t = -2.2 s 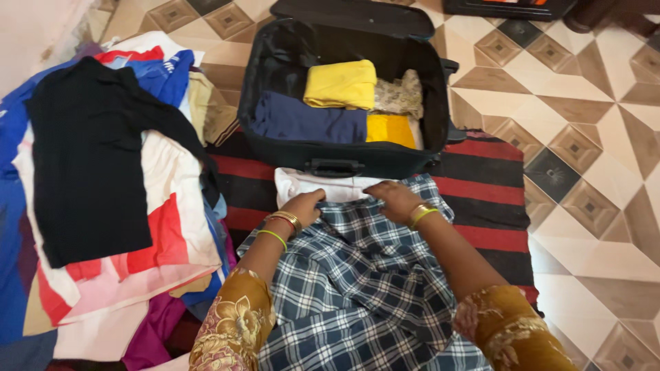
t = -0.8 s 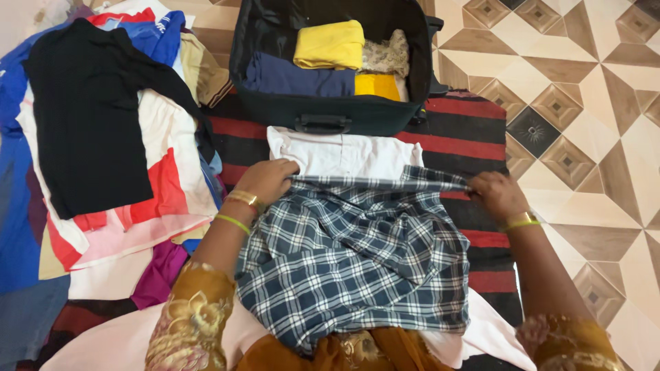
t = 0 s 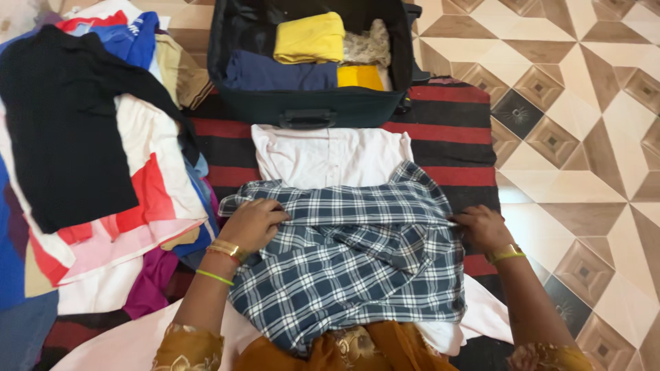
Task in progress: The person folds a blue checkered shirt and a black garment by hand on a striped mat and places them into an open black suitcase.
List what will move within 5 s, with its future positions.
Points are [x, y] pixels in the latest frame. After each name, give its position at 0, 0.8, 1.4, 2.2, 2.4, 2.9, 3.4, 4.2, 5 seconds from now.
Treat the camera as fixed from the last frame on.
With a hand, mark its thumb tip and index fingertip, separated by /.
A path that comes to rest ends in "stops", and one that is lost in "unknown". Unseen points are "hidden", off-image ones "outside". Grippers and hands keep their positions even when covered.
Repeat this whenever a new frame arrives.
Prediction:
left hand: [277, 227]/[287, 219] [299, 223]/[289, 219] [300, 221]/[290, 217] [294, 222]/[288, 201] [291, 225]/[283, 205] [287, 225]/[274, 207] [303, 186]/[297, 181] [279, 203]/[285, 189] [270, 203]/[273, 179]
right hand: [463, 226]/[454, 219] [403, 182]/[394, 179] [449, 170]/[445, 167] [411, 225]/[405, 206] [423, 227]/[420, 208] [425, 209]/[427, 207] [422, 190]/[416, 177] [440, 195]/[433, 178] [453, 181]/[447, 167]

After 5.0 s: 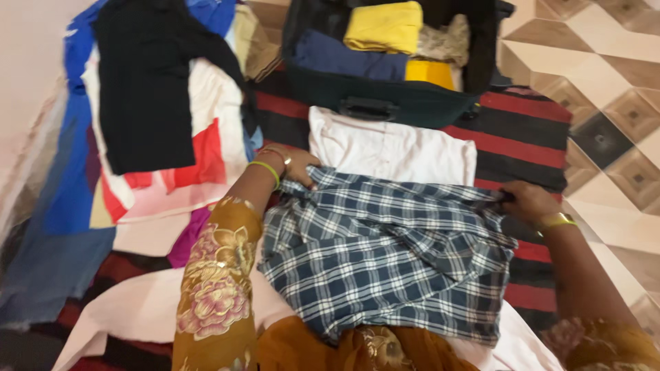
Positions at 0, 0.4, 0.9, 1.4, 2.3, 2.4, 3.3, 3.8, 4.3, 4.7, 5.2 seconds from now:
blue and white checkered shirt: [386, 251] [390, 253] [395, 254] [386, 257] [384, 257] [382, 257] [383, 263] [387, 264] [381, 262] [377, 258] [392, 227]
left hand: [311, 191]/[319, 169] [313, 192]/[329, 170] [317, 181]/[327, 168] [301, 192]/[305, 178] [288, 179]/[293, 169] [280, 190]/[284, 180] [298, 232]/[305, 207] [309, 291]/[319, 239] [284, 318]/[293, 290] [275, 298]/[284, 282] [306, 212]/[300, 206]
right hand: [504, 207]/[501, 191] [511, 213]/[512, 198] [524, 223]/[525, 206] [514, 253]/[516, 239] [534, 247]/[538, 235] [535, 257]/[538, 248] [499, 283]/[497, 253] [465, 331]/[475, 285] [470, 359]/[475, 337] [484, 341]/[483, 327] [499, 254]/[502, 241]

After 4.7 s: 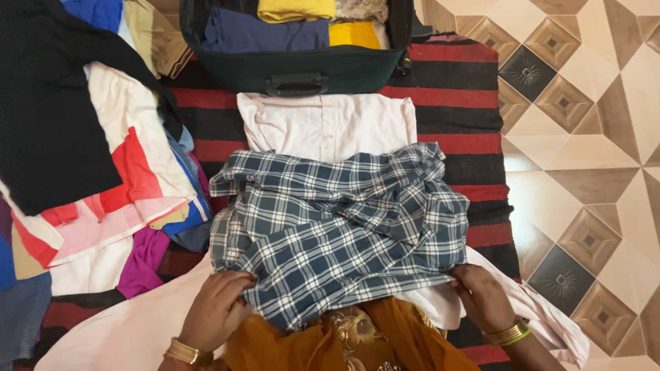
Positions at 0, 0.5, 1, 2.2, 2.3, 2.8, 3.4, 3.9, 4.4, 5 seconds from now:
blue and white checkered shirt: [340, 232] [348, 198] [345, 198] [345, 199] [344, 197] [342, 194] [334, 192] [331, 187] [335, 188] [329, 189]
left hand: [242, 301]/[248, 282] [255, 204]/[248, 199] [298, 231]/[302, 206] [232, 246]/[229, 243] [230, 239]/[232, 237] [236, 200]/[245, 203] unknown
right hand: [457, 284]/[454, 271] [456, 199]/[457, 185] [470, 197]/[467, 181] [310, 246]/[294, 181] [311, 247]/[292, 185] [309, 235]/[292, 188] [309, 237]/[294, 191] [306, 227]/[299, 191] [271, 174]/[280, 153] [254, 194]/[257, 165]

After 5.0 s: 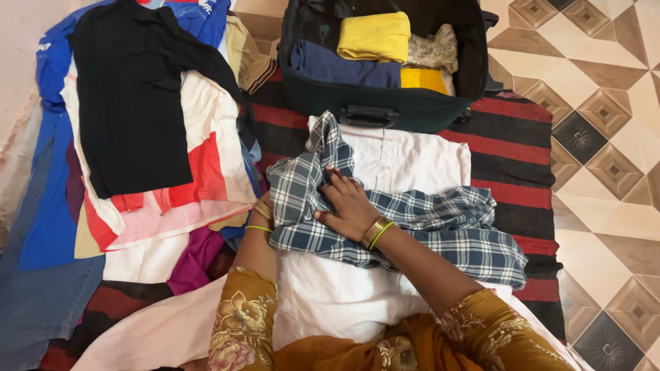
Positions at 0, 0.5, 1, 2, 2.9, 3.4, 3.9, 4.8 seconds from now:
blue and white checkered shirt: [390, 222] [388, 220] [393, 217] [376, 217] [379, 165] [361, 166] stops
right hand: [318, 216]/[322, 189] [312, 225]/[319, 195] [389, 242]/[386, 228] [473, 201]/[471, 201] [480, 156]/[488, 158] [471, 170]/[476, 174] [433, 199]/[443, 177] [452, 200]/[443, 195]

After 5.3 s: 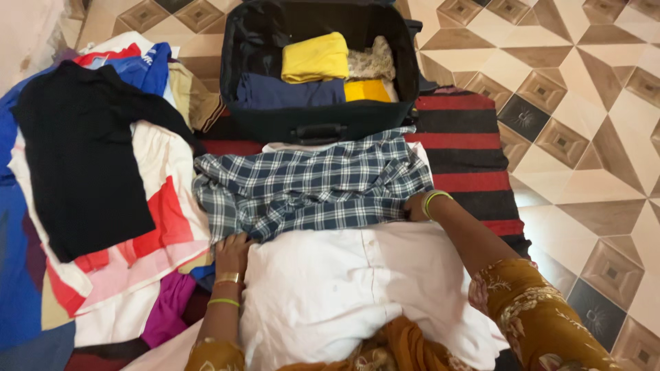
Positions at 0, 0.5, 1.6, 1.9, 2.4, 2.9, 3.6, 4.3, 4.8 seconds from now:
blue and white checkered shirt: [311, 189] [316, 192] [310, 195] [310, 190] [309, 190] [317, 195] [325, 192] [310, 192] [306, 191]
left hand: [247, 245]/[255, 241] [251, 254]/[254, 244] [250, 253]/[253, 243] [248, 252]/[252, 242] [244, 250]/[248, 241] [243, 250]/[248, 238] [261, 190]/[255, 172] [271, 201]/[262, 187] [357, 207]/[351, 192]
right hand: [413, 212]/[405, 209] [404, 146]/[409, 132] [392, 193]/[381, 177] [397, 180]/[393, 178] [423, 198]/[413, 194] [425, 204]/[427, 197] [422, 202]/[430, 194] [417, 190]/[427, 183] [417, 196]/[433, 192]

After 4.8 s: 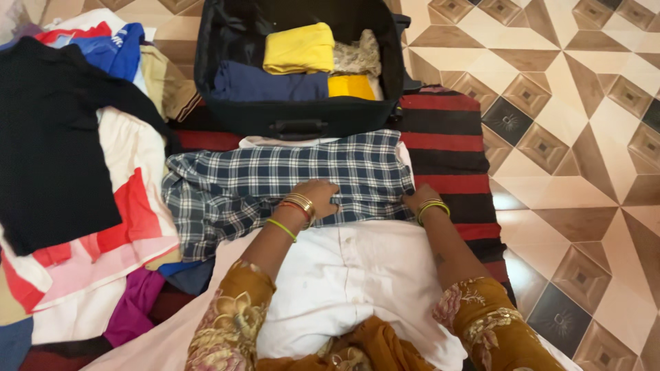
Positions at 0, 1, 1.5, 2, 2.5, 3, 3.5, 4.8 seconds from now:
blue and white checkered shirt: [289, 189] [286, 194] [289, 190] [292, 193] [288, 192] [295, 194] [265, 183] [254, 195]
left hand: [340, 209]/[335, 193] [362, 162]/[357, 142] [405, 212]/[397, 172] [388, 199]/[391, 182] [393, 206]/[394, 183] [392, 216]/[393, 193] [337, 214]/[322, 202] [271, 226]/[293, 221]
right hand: [403, 197]/[420, 194] [397, 190]/[405, 183] [404, 179]/[399, 178] [411, 164]/[392, 178] [403, 154]/[399, 171] [396, 160]/[391, 154] [325, 138]/[322, 124] [327, 224]/[317, 216]

